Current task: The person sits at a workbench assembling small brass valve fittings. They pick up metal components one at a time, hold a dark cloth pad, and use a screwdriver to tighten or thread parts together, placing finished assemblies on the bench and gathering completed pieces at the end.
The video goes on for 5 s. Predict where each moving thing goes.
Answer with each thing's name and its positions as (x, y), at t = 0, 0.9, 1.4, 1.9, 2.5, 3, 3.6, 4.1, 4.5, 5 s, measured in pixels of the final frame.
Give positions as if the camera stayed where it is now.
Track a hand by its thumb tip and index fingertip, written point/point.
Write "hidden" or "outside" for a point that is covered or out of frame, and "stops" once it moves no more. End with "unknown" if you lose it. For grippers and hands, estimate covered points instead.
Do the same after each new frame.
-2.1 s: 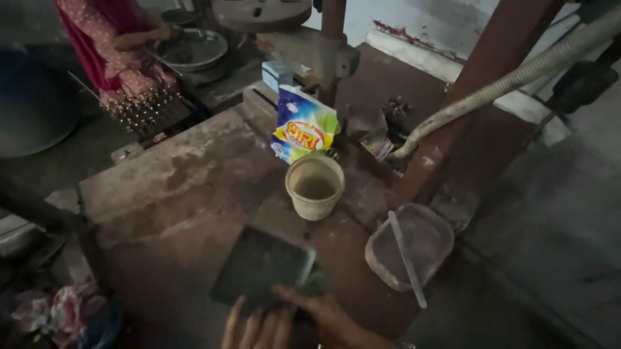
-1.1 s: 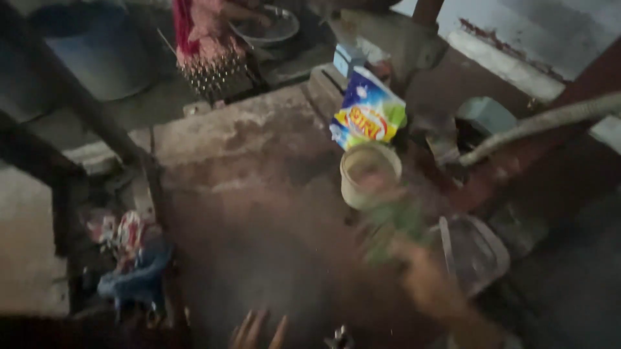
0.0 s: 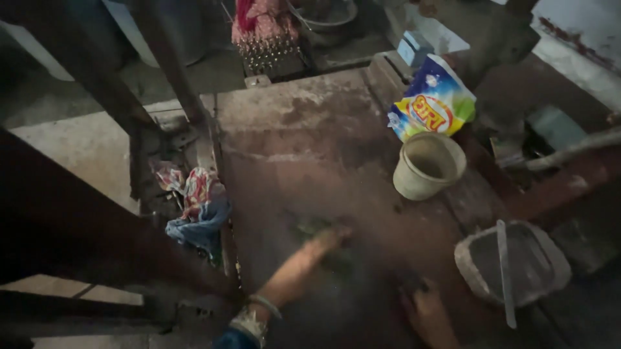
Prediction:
green rag: (325, 244) (247, 148) (398, 266) (389, 214) (382, 286) (329, 180) (249, 189) (311, 288) (356, 289) (419, 228)
dark cloth pad: (411, 287) (411, 293) (409, 289) (410, 288) (418, 283) (405, 293) (408, 280) (411, 276) (443, 280) (484, 344)
small bunch of metal valve fittings: hidden hidden hidden hidden hidden hidden (416, 299) (420, 295) (434, 298) outside
left hand: (311, 248)/(324, 225) (269, 174)/(259, 157) (363, 255)/(376, 244) (369, 221)/(374, 211) (362, 282)/(383, 281) (309, 222)/(317, 209) (262, 215)/(263, 196) (287, 289)/(302, 267) (320, 305)/(341, 283) (391, 254)/(396, 238)
right hand: (405, 299)/(408, 295) (412, 305)/(412, 297) (412, 305)/(409, 296) (413, 306)/(409, 297) (415, 300)/(418, 289) (400, 299)/(409, 297) (411, 291)/(395, 275) (409, 285)/(398, 269) (433, 275)/(432, 281) (489, 339)/outside

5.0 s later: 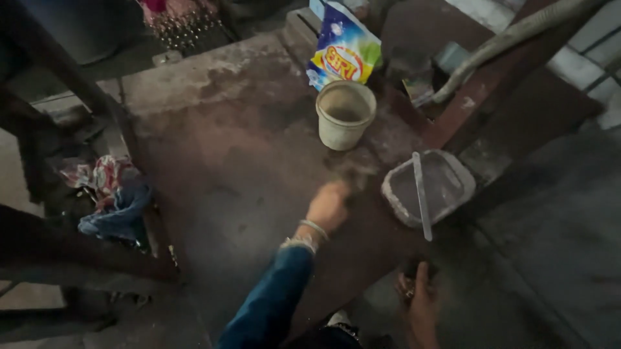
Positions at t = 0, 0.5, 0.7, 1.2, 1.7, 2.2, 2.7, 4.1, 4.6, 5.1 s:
green rag: (354, 179) (252, 299) (282, 220) outside (241, 288) outside outside (244, 240) hidden hidden
dark cloth pad: (417, 268) (427, 271) (403, 260) (379, 236) (372, 228) (366, 224) (365, 217) (365, 230) stops
small bunch of metal valve fittings: (408, 290) (419, 300) (398, 285) (375, 258) (367, 245) (361, 239) (362, 233) (358, 247) (361, 250) (358, 252)
left hand: (332, 209)/(335, 193) (261, 280)/(270, 278) (268, 218)/(277, 211) outside (260, 317)/(265, 289) outside outside (259, 248)/(238, 227) unknown
right hand: (421, 262)/(416, 288) (432, 265)/(433, 289) (411, 255)/(409, 276) (382, 227)/(382, 241) (370, 232)/(374, 237) (363, 220)/(365, 222) (359, 212)/(362, 210) (359, 229)/(362, 236) (367, 228)/(368, 236) (359, 233)/(358, 241)

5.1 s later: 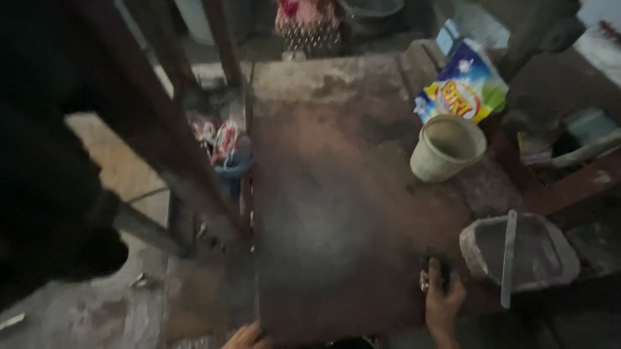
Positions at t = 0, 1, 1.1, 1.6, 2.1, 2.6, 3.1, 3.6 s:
dark cloth pad: (437, 265) (430, 266) (429, 261) (384, 231) (379, 233) (376, 227) (386, 215) (391, 196)
small bunch of metal valve fittings: (424, 281) (416, 281) (413, 279) (378, 255) (376, 256) (371, 246) (381, 244) (390, 225)
left hand: outside/(277, 325) (239, 124)/(222, 121) (304, 160)/(281, 145) (304, 168)/(287, 155) (236, 160)/(233, 158) (239, 180)/(231, 178) (237, 177)/(227, 173) (321, 240)/(315, 226)
right hand: (431, 263)/(427, 270) (425, 261)/(422, 270) (421, 258)/(415, 258) (377, 232)/(377, 243) (373, 235)/(373, 237) (370, 226)/(370, 231) (393, 211)/(388, 219) (417, 196)/(392, 194)

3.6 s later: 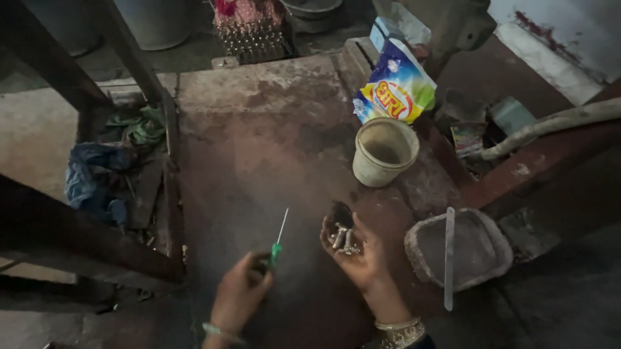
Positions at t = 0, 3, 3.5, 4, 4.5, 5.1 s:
dark cloth pad: (340, 215) hidden hidden (318, 214) (365, 267) (313, 273)
green-handled screwdriver: (277, 247) hidden hidden hidden (213, 312) outside
small bunch of metal valve fittings: (344, 241) hidden (393, 217) stops
brass valve fitting: hidden hidden hidden hidden (313, 273) (337, 290)
right hand: (365, 213)/(341, 212) (380, 115)/(418, 115) (376, 124)/(400, 112) (297, 224)/(314, 218) (351, 264)/(357, 264) (328, 275)/(331, 283)

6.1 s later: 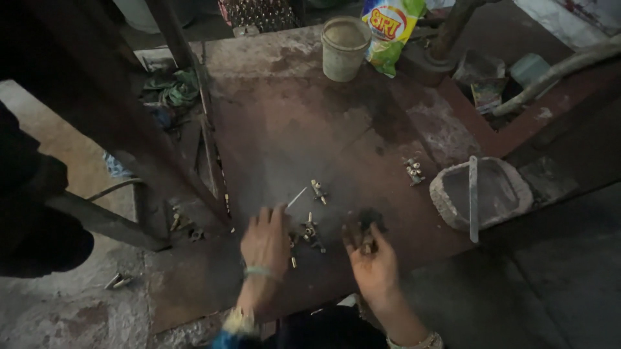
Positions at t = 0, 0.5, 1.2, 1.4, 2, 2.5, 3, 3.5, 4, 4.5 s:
dark cloth pad: (368, 223) (367, 215) (361, 264) (359, 261) (369, 237) (364, 242) (357, 258) (364, 259) (334, 243) (343, 249)
brass valve fitting: (368, 244) (357, 240) (332, 267) (331, 260) (380, 250) hidden hidden hidden hidden hidden
brass valve fitting: (318, 191) (318, 191) (318, 191) (318, 191) (327, 201) (340, 250) (337, 266) (363, 270) hidden hidden
brass valve fitting: (318, 244) (318, 244) (318, 244) (318, 244) (318, 244) (318, 244) (318, 244) (318, 244) (321, 243) (327, 261)
left hand: (291, 221)/(281, 208) (354, 256)/(350, 251) (321, 272)/(321, 268) (324, 269)/(325, 269) (328, 214)/(332, 206) (325, 255)/(327, 246) (328, 270)/(332, 273) (298, 239)/(305, 222) (305, 250)/(305, 234) (309, 273)/(314, 263)
right hand: (368, 226)/(363, 220) (373, 225)/(353, 219) (352, 270)/(342, 256) (349, 269)/(341, 255) (367, 243)/(368, 248) (357, 255)/(346, 242) (352, 276)/(348, 261) (363, 252)/(363, 261) (324, 253)/(336, 243) (339, 268)/(331, 257)

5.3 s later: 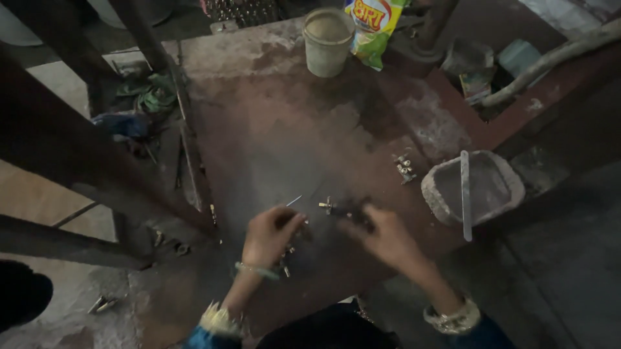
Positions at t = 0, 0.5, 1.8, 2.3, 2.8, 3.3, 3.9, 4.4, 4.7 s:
dark cloth pad: (359, 211) (346, 247) (317, 253) (345, 246) (372, 208) (343, 274) (385, 189) (319, 249) (331, 259)
brass valve fitting: (304, 224) (330, 260) (367, 198) stops
brass valve fitting: (280, 243) (280, 243) (297, 262) (373, 213) stops
brass valve fitting: (285, 267) (285, 267) (285, 267) (285, 267) (292, 255) (325, 288) (378, 190) (371, 193) (371, 193)
brass valve fitting: (267, 258) (267, 258) (267, 258) (267, 258) (267, 258) (267, 258) (267, 258) (300, 267) (308, 296)
left hand: (305, 220)/(298, 220) (317, 262)/(315, 258) (288, 268)/(289, 258) (299, 266)/(302, 259) (291, 270)/(298, 257) (314, 288)/(313, 283) (253, 246)/(265, 224) (268, 267)/(282, 245) (295, 285)/(298, 269)
right hand: (344, 224)/(363, 215) (344, 266)/(335, 260) (315, 260)/(313, 250) (355, 257)/(344, 243) (358, 217)/(371, 205) (342, 287)/(331, 283) (383, 206)/(383, 194) (319, 269)/(327, 254) (328, 272)/(320, 266)

